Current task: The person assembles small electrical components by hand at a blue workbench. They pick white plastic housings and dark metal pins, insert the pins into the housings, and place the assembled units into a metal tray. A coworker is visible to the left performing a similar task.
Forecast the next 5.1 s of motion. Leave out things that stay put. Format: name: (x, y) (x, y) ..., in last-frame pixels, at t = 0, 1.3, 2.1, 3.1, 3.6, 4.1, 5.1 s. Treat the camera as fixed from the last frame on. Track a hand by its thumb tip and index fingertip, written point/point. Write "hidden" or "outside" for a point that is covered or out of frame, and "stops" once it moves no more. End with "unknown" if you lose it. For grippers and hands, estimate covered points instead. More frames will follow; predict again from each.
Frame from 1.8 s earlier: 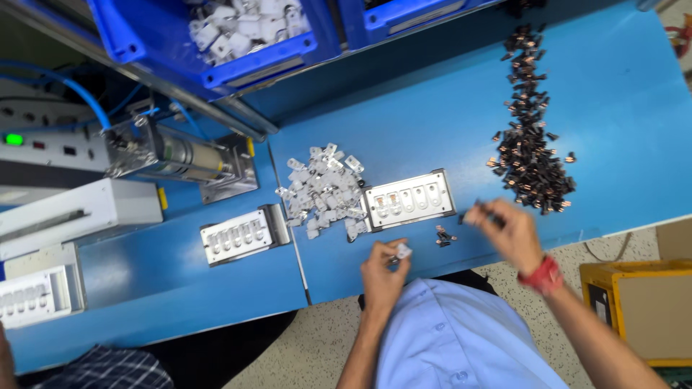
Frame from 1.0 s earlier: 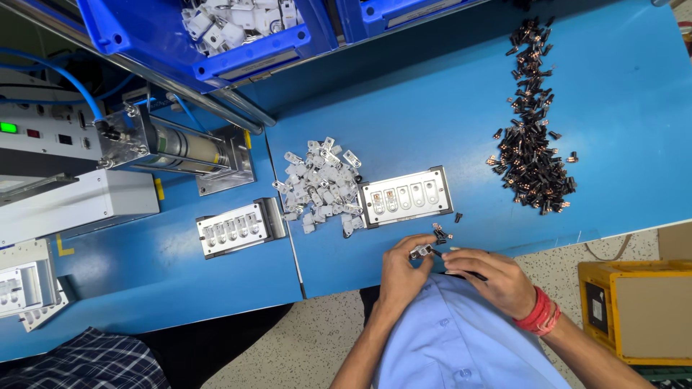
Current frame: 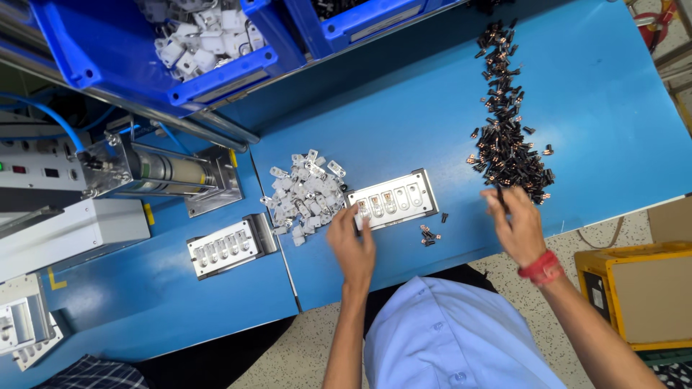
black tweezers: (502, 199) (437, 240) (455, 252) (444, 268) (449, 261) (495, 230) (476, 216)
white plastic housing: hidden (410, 255) (415, 257) (410, 257) (417, 251) (402, 197) (402, 197)
white plastic housing: hidden (338, 247) (338, 247) (338, 247) (338, 247) (338, 247) (381, 249)
left hand: (368, 219)/(356, 205) (418, 259)/(417, 239) (425, 259)/(426, 243) (416, 261)/(421, 242) (418, 254)/(423, 236) (406, 206)/(391, 186) (384, 255)/(378, 240)
right hand: (488, 197)/(482, 189) (415, 255)/(422, 248) (445, 256)/(443, 248) (438, 280)/(440, 263) (439, 268)/(435, 257) (481, 232)/(479, 224) (463, 218)/(473, 211)

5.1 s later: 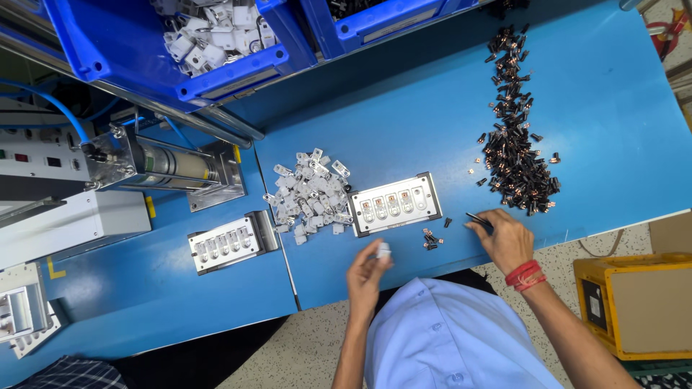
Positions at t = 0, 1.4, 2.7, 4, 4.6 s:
black tweezers: (479, 221) (447, 269) (440, 192) (476, 236) (488, 192)
five-slot metal tray: (394, 204) (394, 204) (393, 203) (224, 244) (224, 244)
five-slot metal tray: hidden hidden (250, 284) (323, 266) (393, 203)
white plastic housing: (383, 251) (412, 258) (419, 196) (244, 237) (244, 237)
left hand: (385, 257)/(380, 242) (423, 264)/(426, 244) (388, 216)/(391, 211) (369, 285)/(334, 234) (437, 221)/(407, 174)
right hand: (466, 223)/(476, 216) (442, 279)/(437, 270) (422, 204)/(423, 177) (462, 240)/(463, 226) (481, 190)/(479, 178)

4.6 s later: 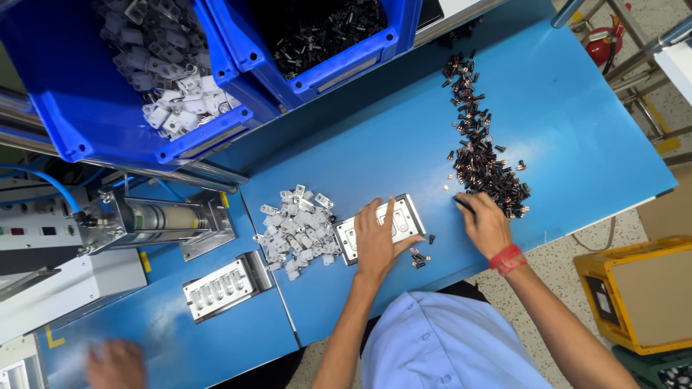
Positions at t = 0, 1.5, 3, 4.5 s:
black tweezers: (465, 204) (458, 243) (487, 209) (449, 278)
white plastic housing: hidden hidden (380, 284) (404, 272)
left hand: (422, 238)/(387, 198) (338, 266)/(321, 252) (390, 285)/(385, 272) (411, 276)/(410, 257)
right hand: (458, 203)/(456, 192) (443, 240)/(442, 225) (460, 208)/(480, 195) (443, 284)/(439, 274)

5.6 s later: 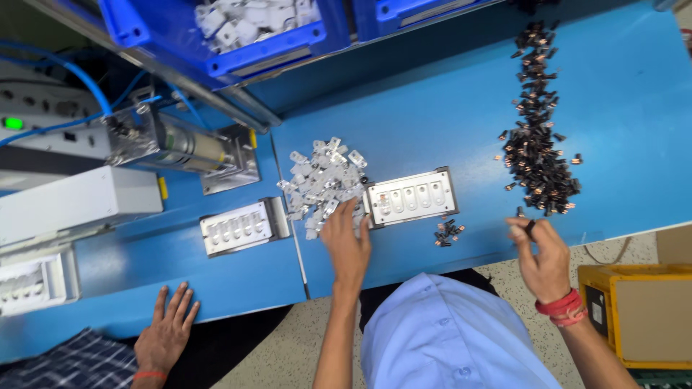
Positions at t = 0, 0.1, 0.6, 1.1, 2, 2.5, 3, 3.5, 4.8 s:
black tweezers: (528, 229) (546, 225) (504, 229) (458, 248) (473, 257) (458, 269) (467, 263) (482, 245) (502, 231)
white plastic housing: hidden hidden (369, 232) (434, 250) (429, 249) (423, 252) (430, 250) (396, 200) (397, 200)
left hand: (368, 217)/(354, 200) (359, 228)/(350, 212) (369, 234)/(364, 229) (426, 263)/(434, 240) (440, 255)/(441, 239) (429, 256)/(437, 240) (436, 256)/(441, 237) (406, 211)/(398, 196) (376, 233)/(360, 217)
right hand: (511, 229)/(507, 220) (530, 223)/(530, 213) (486, 229)/(489, 218) (436, 264)/(449, 259) (464, 262)/(463, 254) (447, 277)/(449, 266) (452, 267)/(451, 255) (475, 249)/(478, 240) (486, 236)/(495, 227)

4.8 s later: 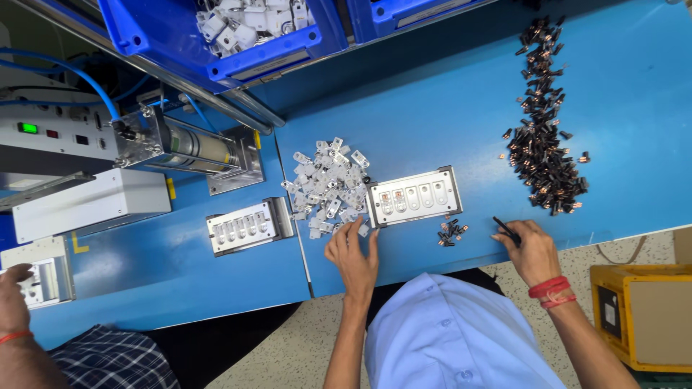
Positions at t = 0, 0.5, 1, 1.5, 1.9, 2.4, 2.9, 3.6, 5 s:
black tweezers: (507, 230) (462, 254) (467, 249) (464, 250) (463, 268) (475, 253) (519, 178) (485, 200) (470, 264)
white plastic housing: hidden hidden (406, 252) (424, 252) (428, 251) (411, 199) stops
white plastic housing: hidden hidden hidden hidden hidden hidden hidden (394, 251) (435, 248)
left hand: (380, 232)/(363, 217) (369, 234)/(365, 229) (410, 256)/(409, 242) (434, 255)/(434, 241) (435, 256)/(439, 238) (419, 208)/(411, 193) (371, 239)/(361, 227) (409, 249)/(401, 243) (441, 254)/(447, 236)
right hand: (491, 235)/(501, 226) (451, 265)/(448, 255) (448, 260)/(448, 250) (451, 254)/(450, 246) (468, 280)/(464, 274) (474, 260)/(473, 252) (500, 167)/(504, 159) (466, 202)/(463, 198) (468, 275)/(468, 267)

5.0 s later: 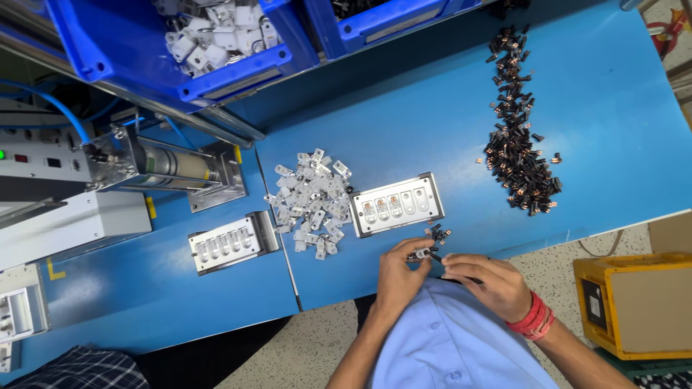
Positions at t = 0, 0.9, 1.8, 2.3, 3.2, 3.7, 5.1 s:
black tweezers: (454, 268) (521, 219) (572, 153) (491, 219) (450, 249) (458, 252) (460, 248)
white plastic housing: (419, 254) (408, 201) stops
white plastic housing: hidden hidden (330, 249) (372, 254) (424, 253) (426, 258) (430, 258)
left hand: (426, 259)/(430, 241) (399, 213)/(388, 195) (335, 251)/(327, 249) (365, 249)/(369, 241) (434, 262)/(430, 244) (429, 264)/(432, 249) (433, 272)/(437, 246)
right hand: (452, 279)/(451, 271) (513, 218)/(513, 211) (546, 157)/(548, 142) (480, 221)/(476, 209) (434, 259)/(435, 245) (441, 260)/(444, 249) (434, 260)/(442, 259)

